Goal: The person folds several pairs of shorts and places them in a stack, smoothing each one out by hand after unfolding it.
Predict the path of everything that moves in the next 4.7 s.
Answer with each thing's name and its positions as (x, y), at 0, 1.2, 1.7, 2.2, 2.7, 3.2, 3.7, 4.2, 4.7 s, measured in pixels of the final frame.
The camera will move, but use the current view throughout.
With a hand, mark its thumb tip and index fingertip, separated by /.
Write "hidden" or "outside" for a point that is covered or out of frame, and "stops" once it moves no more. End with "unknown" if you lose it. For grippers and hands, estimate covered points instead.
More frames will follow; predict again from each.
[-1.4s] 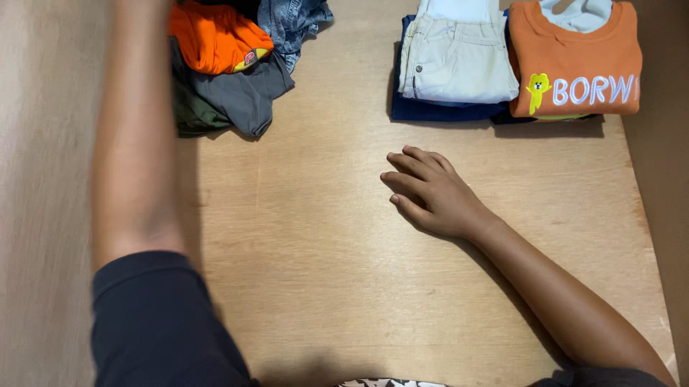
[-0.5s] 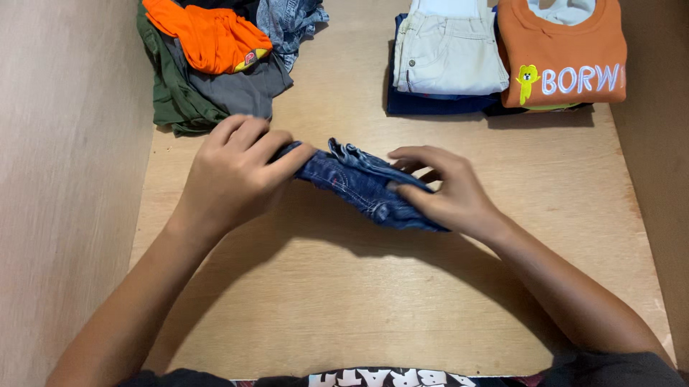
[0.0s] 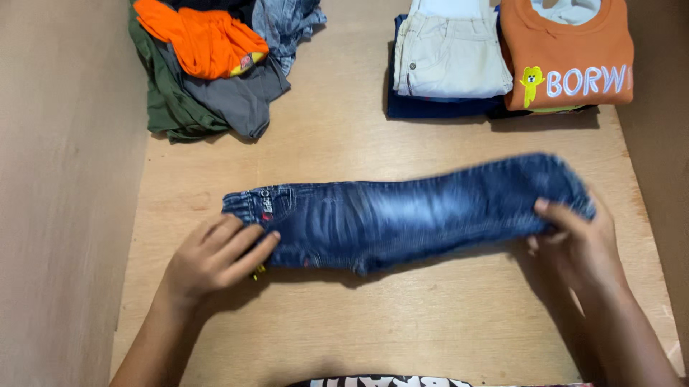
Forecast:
dark blue child's jeans: (393, 217) (376, 187) (393, 274) (395, 279) (396, 217) (379, 159) (378, 219) (362, 220) (362, 218)
left hand: (263, 247)/(273, 232) (215, 159)/(226, 167) (233, 290)/(240, 274) (267, 267)/(258, 217) (272, 205)/(265, 183) (273, 147)/(264, 127) (233, 274)/(244, 260) (273, 217)/(237, 178) (258, 206)/(214, 162)
right hand: (542, 204)/(554, 179) (593, 134)/(592, 136) (600, 318)/(587, 306) (497, 272)/(496, 232) (511, 192)/(493, 177) (479, 158)/(484, 127) (560, 278)/(543, 258) (509, 230)/(512, 202) (504, 182)/(505, 165)

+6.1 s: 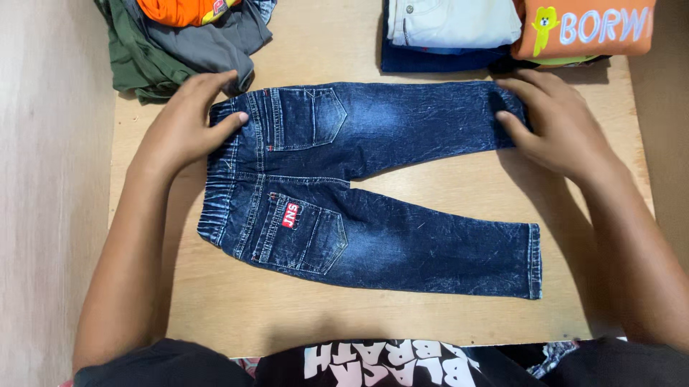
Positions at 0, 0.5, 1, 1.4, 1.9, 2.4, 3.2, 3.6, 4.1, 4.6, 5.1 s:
dark blue child's jeans: (347, 183) (346, 180) (362, 243) (365, 244) (366, 240) (371, 232) (369, 143) (373, 147) (373, 147) (375, 145) (350, 142)
left hand: (246, 116)/(232, 67) (230, 127)/(220, 101) (207, 280)/(210, 246) (228, 205)/(214, 182) (231, 212)/(212, 192) (236, 215)/(210, 188) (247, 134)/(189, 88) (367, 186)/(381, 144) (429, 180)/(444, 147) (430, 182)/(449, 150) (402, 113)/(419, 116)
right hand: (505, 118)/(508, 82) (527, 116)/(530, 102) (521, 324)/(515, 299) (494, 268)/(500, 244) (506, 247)/(513, 225) (521, 250)/(531, 237) (522, 138)/(534, 101) (425, 181)/(412, 148) (486, 160)/(495, 113) (536, 156)/(556, 98) (437, 126)/(451, 87)

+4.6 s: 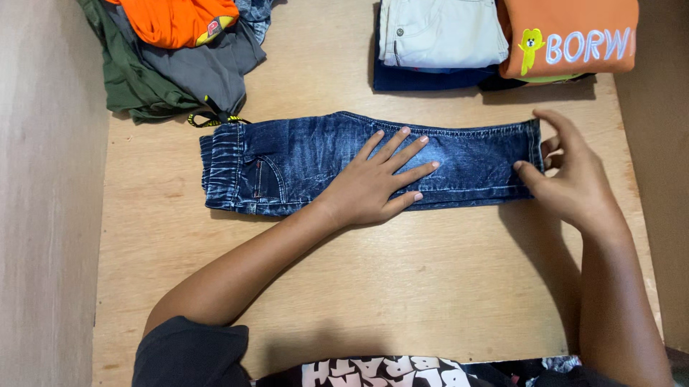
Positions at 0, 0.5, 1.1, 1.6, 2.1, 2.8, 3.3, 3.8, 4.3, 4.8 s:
dark blue child's jeans: (366, 161) (342, 161) (333, 163) (329, 163) (325, 163) (331, 164) (373, 165) (354, 155) (401, 148) (403, 143)
left hand: (421, 197)/(438, 165) (391, 132)/(408, 133) (359, 162)/(347, 99) (402, 172)/(403, 112) (391, 180)/(392, 129) (337, 184)/(337, 147) (279, 168)/(295, 158) (302, 183)/(317, 165) (404, 180)/(415, 156) (420, 179)/(432, 149)
right hand: (521, 169)/(537, 114) (425, 145)/(436, 107) (408, 156)/(399, 124) (399, 160)/(393, 127) (399, 160)/(399, 123) (408, 157)/(414, 111) (458, 156)/(467, 107) (360, 168)/(337, 146) (484, 126)/(506, 68) (485, 121)/(501, 66)

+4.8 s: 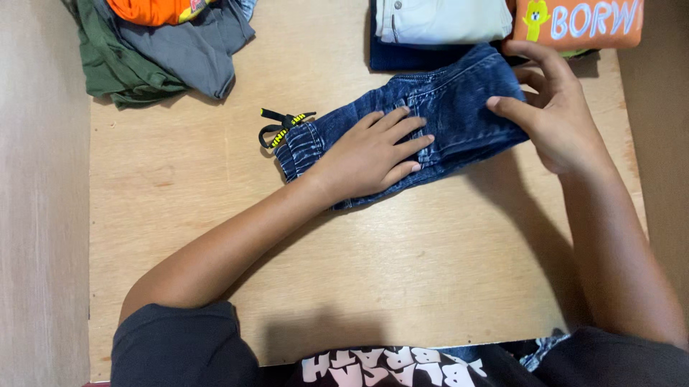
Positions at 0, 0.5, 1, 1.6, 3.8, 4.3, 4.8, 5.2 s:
dark blue child's jeans: (404, 129) (337, 139) (311, 139) (318, 130) outside outside outside outside
left hand: (420, 167)/(433, 136) (326, 177)/(325, 168) (304, 177)/(310, 130) (301, 166)/(311, 134) (316, 145)/(297, 110) (315, 147)/(298, 108) (316, 149)/(299, 109) (318, 144)/(308, 109)
right hand: (489, 107)/(507, 48) (342, 167)/(320, 125) (334, 170)/(312, 147) (321, 220)/(307, 152) outside outside unknown

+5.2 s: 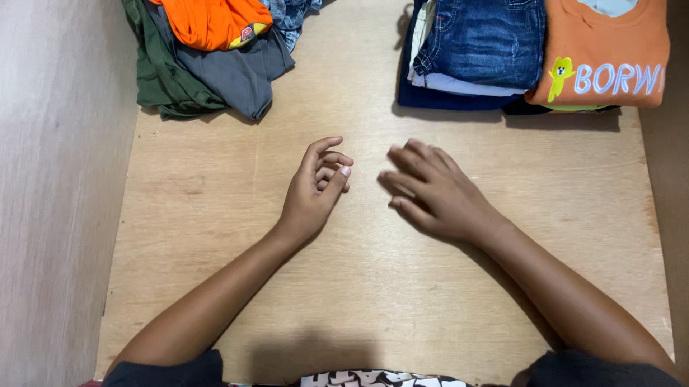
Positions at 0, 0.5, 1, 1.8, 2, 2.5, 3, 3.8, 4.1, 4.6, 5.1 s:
bright orange cartoon-print shorts: (215, 23) (215, 23) (218, 12) (223, 13) (233, 52) (396, 226) (417, 199) (398, 176) (391, 184) (396, 182) (401, 246)
left hand: (348, 171)/(341, 138) (220, 28)/(209, 7) (169, 26)/(171, 12) outside outside (419, 187)/(404, 173) (392, 195)/(355, 163) (317, 187)/(318, 182) (325, 164)/(318, 148) (313, 163)/(312, 154) (308, 270)/(293, 254)
right hand: (392, 204)/(379, 179) (395, 198)/(385, 171) (394, 200)/(384, 173) (395, 199)/(385, 172) (396, 199)/(387, 173) (415, 217)/(407, 161) (444, 186)/(457, 181) (488, 223)/(479, 206) (483, 171)/(488, 139) (501, 194)/(493, 182) (483, 305)/(475, 288)

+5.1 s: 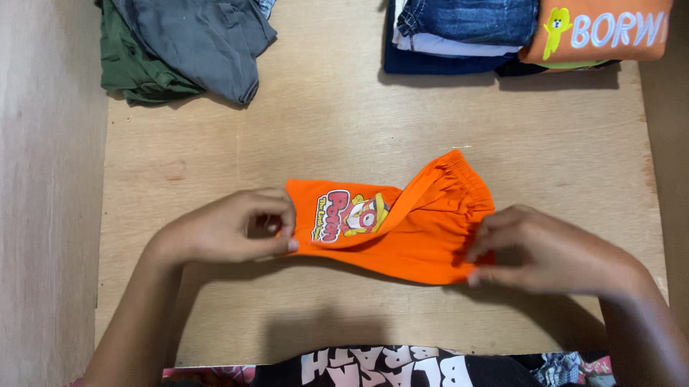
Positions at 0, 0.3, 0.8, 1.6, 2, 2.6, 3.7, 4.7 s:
bright orange cartoon-print shorts: (393, 226) (393, 234) (394, 225) (373, 178) (378, 173) (378, 166) (382, 143) (357, 156)
left hand: (294, 257)/(279, 242) (313, 270)/(314, 225) (307, 263)/(306, 244) (295, 154)/(292, 137) (305, 263)/(304, 252) (265, 202)/(271, 204) (339, 153)/(340, 125) (302, 188)/(296, 162)
right hand: (480, 280)/(471, 263) (438, 193)/(428, 160) (475, 188)/(479, 178) (465, 166)/(465, 155) (476, 238)/(466, 222) (505, 199)/(491, 190) (475, 127)/(483, 108) (383, 227)/(366, 204)

